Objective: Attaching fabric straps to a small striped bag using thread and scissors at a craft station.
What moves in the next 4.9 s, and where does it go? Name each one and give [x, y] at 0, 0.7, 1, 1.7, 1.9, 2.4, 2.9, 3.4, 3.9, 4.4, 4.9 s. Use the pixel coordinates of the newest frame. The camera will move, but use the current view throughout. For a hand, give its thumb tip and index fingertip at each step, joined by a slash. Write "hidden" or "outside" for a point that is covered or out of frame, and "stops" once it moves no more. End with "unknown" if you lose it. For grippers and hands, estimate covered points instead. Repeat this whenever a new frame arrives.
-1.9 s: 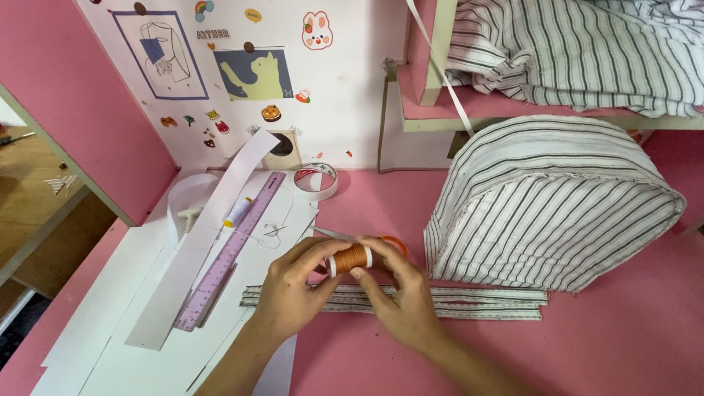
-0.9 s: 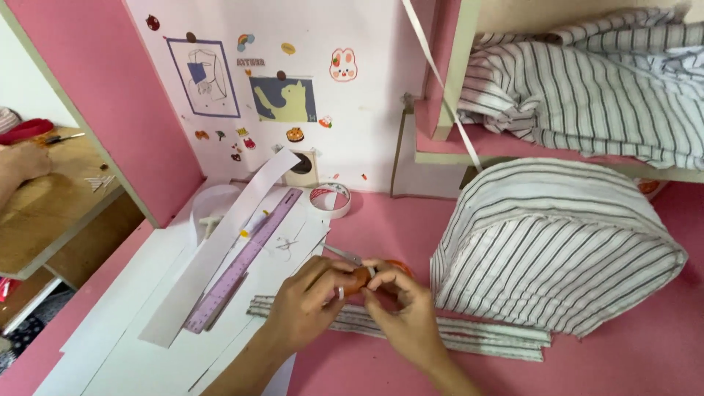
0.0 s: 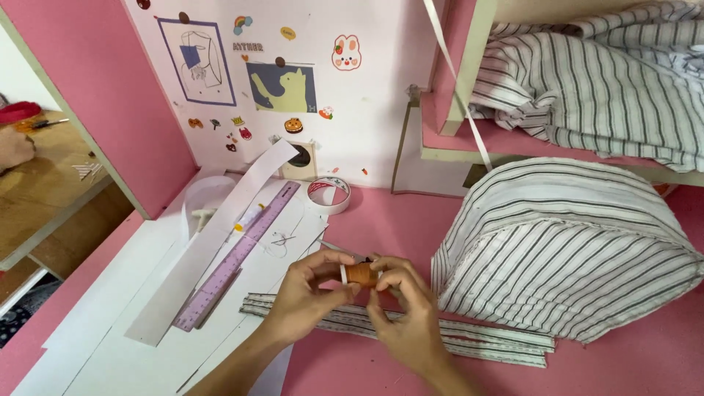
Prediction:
left hand: [358, 290]/[354, 264] [353, 292]/[335, 268] [351, 292]/[338, 268] [359, 296]/[347, 259] [357, 295]/[348, 261] [356, 295]/[345, 279] [357, 295]/[352, 287] [367, 297]/[360, 247] [367, 298]/[367, 268] [353, 295]/[363, 274] [363, 296]/[363, 268]
right hand: [371, 294]/[376, 293] [367, 292]/[373, 273] [367, 292]/[372, 280] [368, 291]/[374, 259] [369, 291]/[375, 261] [369, 292]/[371, 270] [370, 297]/[381, 255] [378, 299]/[393, 271] [375, 299]/[392, 269] [372, 296]/[384, 266] [377, 295]/[379, 264]

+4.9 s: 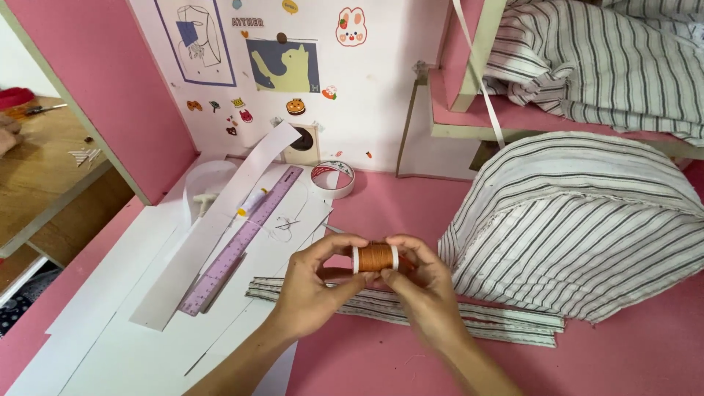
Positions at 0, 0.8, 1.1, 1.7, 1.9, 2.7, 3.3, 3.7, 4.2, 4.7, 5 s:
spool of orange-brown thread: [375, 257] [377, 260] [378, 257] [380, 259] [380, 259] [378, 261] [378, 267] [378, 271] [382, 279] [379, 277] [376, 279]
left hand: [369, 275]/[369, 246] [361, 277]/[366, 240] [368, 272]/[366, 231] [366, 279]/[371, 249] [369, 278]/[371, 253] [362, 277]/[368, 254] [375, 285]/[378, 250] [374, 287]/[361, 264] [361, 277]/[357, 291] [349, 277]/[351, 276] [348, 275]/[349, 274]
right hand: [382, 274]/[384, 243] [375, 276]/[386, 244] [377, 277]/[388, 249] [378, 276]/[394, 241] [379, 277]/[396, 241] [377, 277]/[391, 246] [383, 279]/[394, 262] [392, 278]/[406, 263] [391, 289]/[407, 277] [385, 297]/[411, 285] [380, 299]/[406, 290]

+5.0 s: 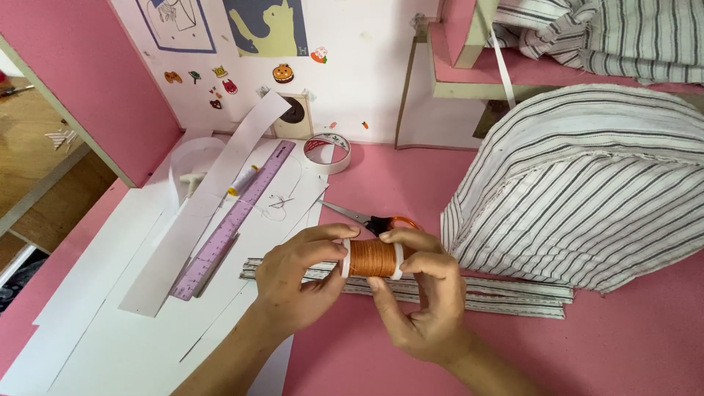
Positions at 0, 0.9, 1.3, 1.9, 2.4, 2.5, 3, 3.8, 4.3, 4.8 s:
spool of orange-brown thread: [372, 259] [374, 255] [370, 248] [371, 248] [370, 247] [370, 248] [368, 244] [361, 245] [378, 245] [377, 237]
left hand: [342, 255]/[342, 254] [360, 255]/[362, 254] [356, 248]/[354, 263] [363, 253]/[357, 250] [362, 258]/[362, 229] [362, 259]/[362, 229] [353, 260]/[365, 233] [341, 228]/[362, 208] [357, 254]/[366, 228] [356, 259]/[355, 232]
right hand: [376, 281]/[405, 271] [377, 275]/[400, 278] [379, 267]/[394, 273] [376, 268]/[392, 275] [378, 263]/[391, 274] [379, 261]/[391, 274] [376, 263]/[386, 270] [374, 267]/[387, 281] [386, 267]/[396, 229] [397, 253]/[401, 224]

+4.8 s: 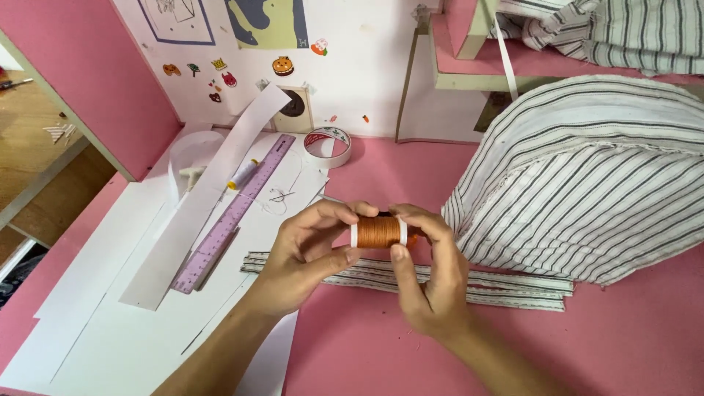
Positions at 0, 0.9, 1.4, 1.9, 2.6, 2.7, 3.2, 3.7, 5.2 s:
spool of orange-brown thread: [378, 231] [370, 233] [365, 235] [368, 237] [370, 243] stops
left hand: [358, 253]/[357, 226] [357, 253]/[356, 207] [354, 253]/[351, 207] [356, 258]/[348, 207] [372, 268]/[370, 225] [372, 268]/[370, 225] [368, 265]/[366, 239] [366, 264]/[359, 237] [359, 252]/[365, 240]
right hand: [399, 247]/[402, 217] [387, 252]/[398, 239] [381, 256]/[393, 251] [383, 260]/[409, 268] [387, 260]/[398, 285] [389, 260]/[397, 285] [385, 259]/[397, 245] [383, 257]/[398, 246] [374, 253]/[375, 231]

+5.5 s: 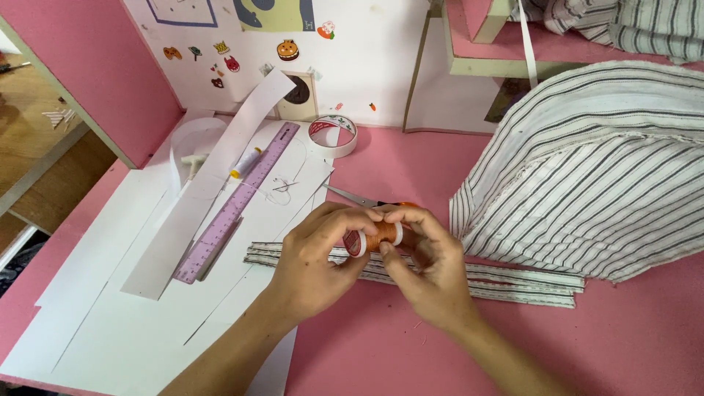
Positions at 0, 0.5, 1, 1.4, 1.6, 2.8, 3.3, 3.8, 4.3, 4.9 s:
spool of orange-brown thread: [376, 236] [375, 236] [377, 236] [376, 228] [377, 228] [381, 234] [379, 230] [379, 231] [387, 220] [381, 218]
left hand: [365, 244]/[373, 234] [362, 244]/[373, 231] [362, 247]/[375, 229] [367, 246]/[373, 218] [375, 249]/[378, 213] [378, 252]/[362, 222] [372, 246]/[363, 236] [369, 247]/[360, 244] [391, 265]/[374, 178] [386, 249]/[376, 186]
right hand: [380, 245]/[383, 221] [381, 246]/[383, 221] [384, 243]/[383, 220] [382, 245]/[400, 216] [384, 245]/[407, 223] [395, 255]/[420, 233] [396, 248]/[407, 215] [373, 261]/[410, 209] [380, 245]/[398, 208] [408, 229]/[401, 207]

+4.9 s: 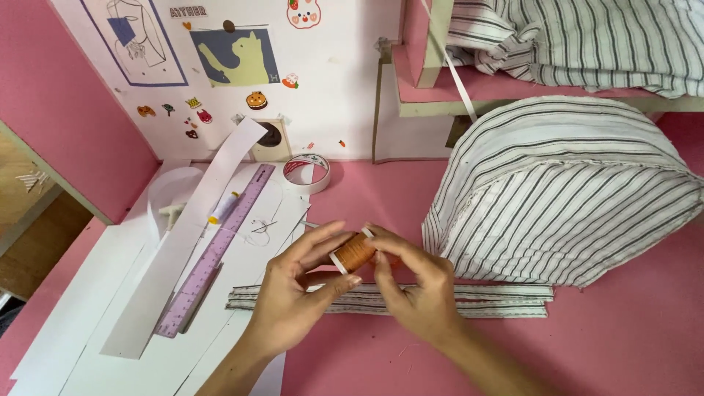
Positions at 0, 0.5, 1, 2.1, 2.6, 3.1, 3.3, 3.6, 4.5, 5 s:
spool of orange-brown thread: [353, 252] [356, 252] [352, 252] [361, 254] [359, 252] [358, 254] [359, 255] [359, 253] [364, 254] [361, 264]
left hand: [360, 280]/[346, 221] [363, 283]/[343, 227] [353, 278]/[336, 224] [347, 276]/[343, 234] [358, 281]/[345, 223] [361, 282]/[342, 222] [358, 284]/[341, 229] [357, 280]/[321, 225] [360, 270]/[336, 224] [351, 271]/[348, 241]
right hand: [380, 259]/[370, 239] [359, 269]/[371, 232] [376, 261]/[376, 233] [364, 275]/[373, 239] [375, 260]/[376, 229] [371, 263]/[370, 234] [362, 275]/[369, 235] [352, 283]/[372, 235] [375, 270]/[381, 224] [376, 283]/[387, 241]

